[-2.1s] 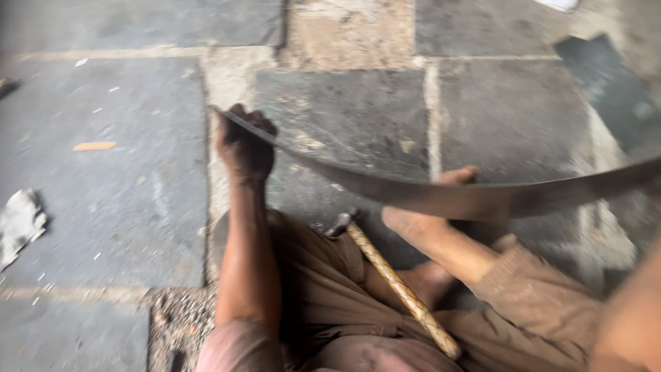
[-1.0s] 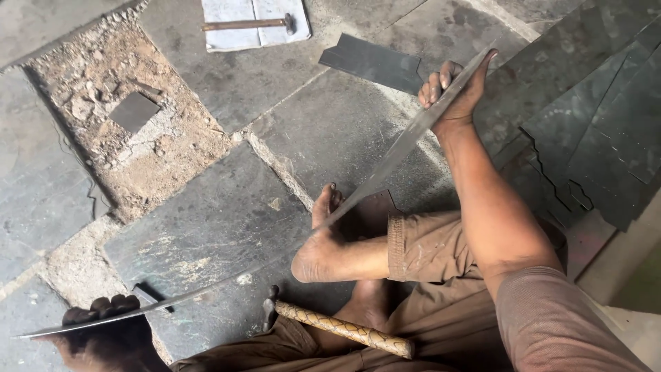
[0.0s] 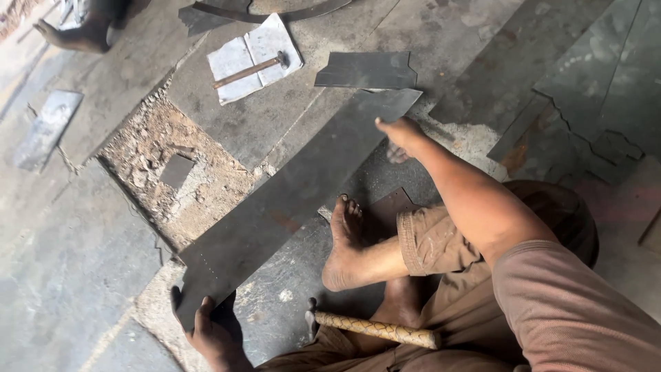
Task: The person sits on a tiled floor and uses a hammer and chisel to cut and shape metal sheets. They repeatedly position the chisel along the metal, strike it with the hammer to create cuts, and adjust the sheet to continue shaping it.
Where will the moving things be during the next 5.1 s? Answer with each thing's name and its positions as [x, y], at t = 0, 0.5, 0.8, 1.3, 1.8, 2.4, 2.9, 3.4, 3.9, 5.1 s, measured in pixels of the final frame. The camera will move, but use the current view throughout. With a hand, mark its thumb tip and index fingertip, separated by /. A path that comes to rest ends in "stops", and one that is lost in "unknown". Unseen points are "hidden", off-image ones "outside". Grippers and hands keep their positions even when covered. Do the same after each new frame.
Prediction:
long dark metal strip: [294, 196] [293, 191] [291, 188] [342, 121] hidden hidden hidden hidden hidden outside
short notched metal sheet: [367, 70] [367, 70] [367, 70] [367, 70] [367, 70] [364, 67] [354, 71] [311, 191] [309, 214] [256, 201]
left hand: [209, 300]/[173, 284] [189, 302]/[181, 283] [175, 313]/[182, 281] [188, 300]/[213, 263] [377, 274]/[364, 242] [388, 249]/[374, 235] [381, 245]/[368, 235] [376, 250]/[368, 243] [296, 259]/[268, 267] [192, 272]/[204, 269]
right hand: [373, 117]/[386, 138] [328, 166]/[341, 176] [329, 174]/[335, 171] [361, 137]/[373, 119] outside [383, 106]/[389, 71] [368, 126]/[360, 80] [346, 201]/[330, 195] [327, 184]/[329, 158] [305, 237]/[298, 228]

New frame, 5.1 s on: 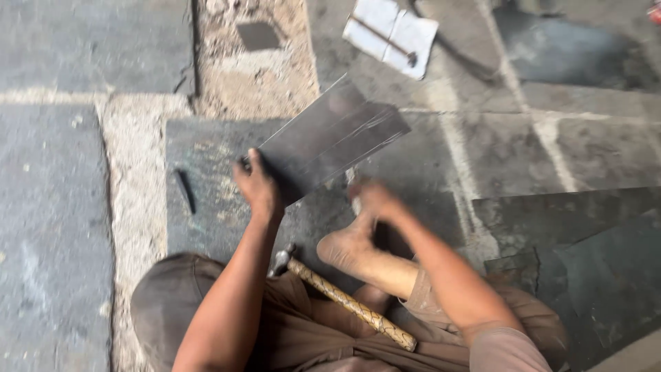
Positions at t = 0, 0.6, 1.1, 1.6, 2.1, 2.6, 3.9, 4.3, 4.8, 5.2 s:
short notched metal sheet: [328, 139] [262, 181] [269, 196] [271, 202] [325, 211] [353, 182] [324, 187] [293, 196] stops
ball-peen hammer with yellow patterned handle: [344, 300] [344, 300] [344, 300] [344, 300] [344, 300] [344, 300] [344, 300] [344, 300] [327, 298] [338, 253]
left hand: [249, 141]/[246, 146] [198, 152]/[195, 154] [187, 157]/[189, 157] [192, 155]/[184, 153] [269, 171]/[264, 176] [265, 172]/[269, 189] [237, 173]/[235, 190] [212, 166]/[203, 173] [195, 188]/[166, 196] [204, 173]/[206, 177]
right hand: [342, 202]/[339, 190] [311, 232]/[331, 222] [315, 238]/[323, 232] [424, 132]/[404, 142] [376, 173]/[388, 182] [382, 175]/[382, 191] [370, 172]/[362, 180] [340, 195]/[343, 209] [322, 317]/[313, 280] [337, 276]/[341, 240]

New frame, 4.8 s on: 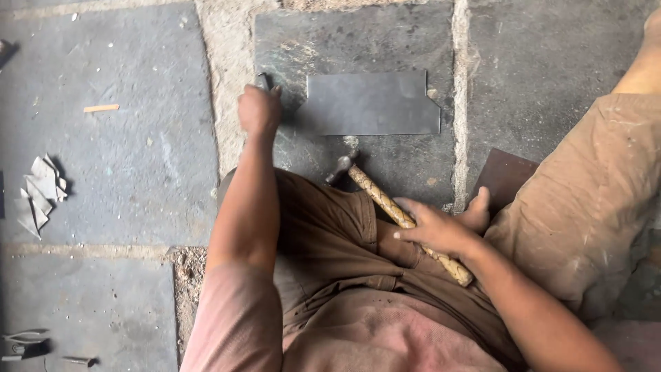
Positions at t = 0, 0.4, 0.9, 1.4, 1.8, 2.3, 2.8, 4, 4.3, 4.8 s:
ball-peen hammer with yellow patterned handle: [401, 218] [419, 173] [499, 168] [546, 120] [437, 114] [435, 97] [447, 119] [466, 75] [490, 68] [443, 83]
dark steel chisel: [264, 87] [282, 85] [382, 121] [374, 141] [363, 108] [339, 95] [330, 45] [362, 54] [362, 52] [375, 57]
left hand: [280, 86]/[256, 94] [286, 70]/[289, 75] [394, 126]/[391, 100] [379, 145]/[366, 136] [375, 100]/[363, 121] [350, 97]/[341, 91] [346, 43]/[336, 32] [370, 56]/[365, 50] [370, 53]/[364, 44] [377, 55]/[374, 37]
right hand: [391, 235]/[390, 197] [412, 198]/[426, 159] [432, 152]/[441, 158] [491, 129]/[509, 125] [432, 127]/[454, 124] [425, 108]/[446, 110] [440, 127]/[461, 125] [463, 87]/[463, 104] [481, 81]/[476, 84] [442, 96]/[457, 96]

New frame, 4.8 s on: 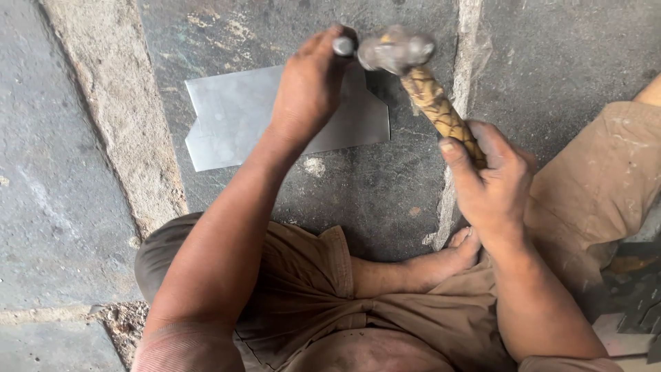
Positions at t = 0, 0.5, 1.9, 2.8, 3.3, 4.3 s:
ball-peen hammer with yellow patterned handle: [444, 116] [459, 113] [452, 134] [467, 141] [530, 217] [471, 167]
dark steel chisel: [344, 50] [332, 60] [350, 80] [334, 82] [365, 109] [348, 112]
left hand: [348, 52]/[342, 22] [338, 73]/[333, 61] [356, 87]/[357, 75] [340, 94]/[343, 82] [358, 104]/[374, 91] [352, 126]/[352, 118]
right hand: [444, 140]/[461, 133] [462, 145]/[459, 163] [455, 156]/[472, 152] [472, 168]/[473, 185] [498, 204]/[503, 185] [480, 186]/[486, 174]

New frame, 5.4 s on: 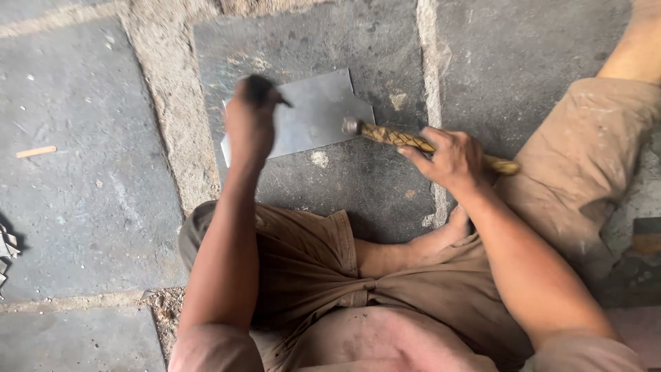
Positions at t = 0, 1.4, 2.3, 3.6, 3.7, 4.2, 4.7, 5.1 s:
short notched metal sheet: [299, 116] [313, 108] [364, 97] stops
ball-peen hammer with yellow patterned handle: [423, 145] [441, 134] [440, 139] [413, 164] [417, 162] [443, 175] [419, 172] [448, 161]
dark steel chisel: [271, 93] [227, 129] [304, 73] [309, 92] [309, 92] [307, 91] [308, 90] [318, 92]
left hand: [276, 90]/[270, 86] [237, 128]/[237, 132] [314, 80]/[307, 65] [312, 96]/[309, 89] [313, 97]/[309, 90] [310, 95]/[308, 87] [312, 96]/[307, 87] [320, 103]/[321, 88]
right hand: [400, 147]/[424, 137] [421, 138]/[448, 134] [385, 150]/[391, 156] [381, 164]/[391, 166] [380, 163]/[393, 172] [380, 178]/[389, 166] [373, 173]/[381, 159] [409, 182]/[411, 170]

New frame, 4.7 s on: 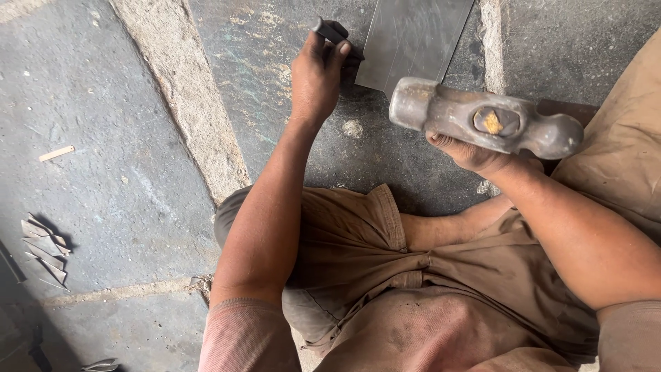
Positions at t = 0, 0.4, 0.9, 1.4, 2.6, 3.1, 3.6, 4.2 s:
ball-peen hammer with yellow patterned handle: [485, 129] [545, 118] [465, 85] [543, 91] [477, 91] [558, 81] [632, 159] [559, 107]
dark steel chisel: [338, 39] [353, 41] [356, 47] [367, 54] [386, 65] [385, 64] [392, 64] [399, 65]
left hand: [344, 46]/[336, 35] [356, 55]/[355, 35] [356, 54]/[360, 39] [376, 62]/[371, 50] [389, 72]/[389, 52] [394, 72]/[390, 62] [399, 77]/[398, 54] [407, 72]/[406, 58]
right hand: [428, 136]/[434, 116] [489, 149]/[488, 133] [472, 119]/[500, 135] [539, 132]/[519, 124] [477, 114]/[521, 132] [561, 116]/[534, 115] outside/[584, 156] [525, 116]/[545, 126]

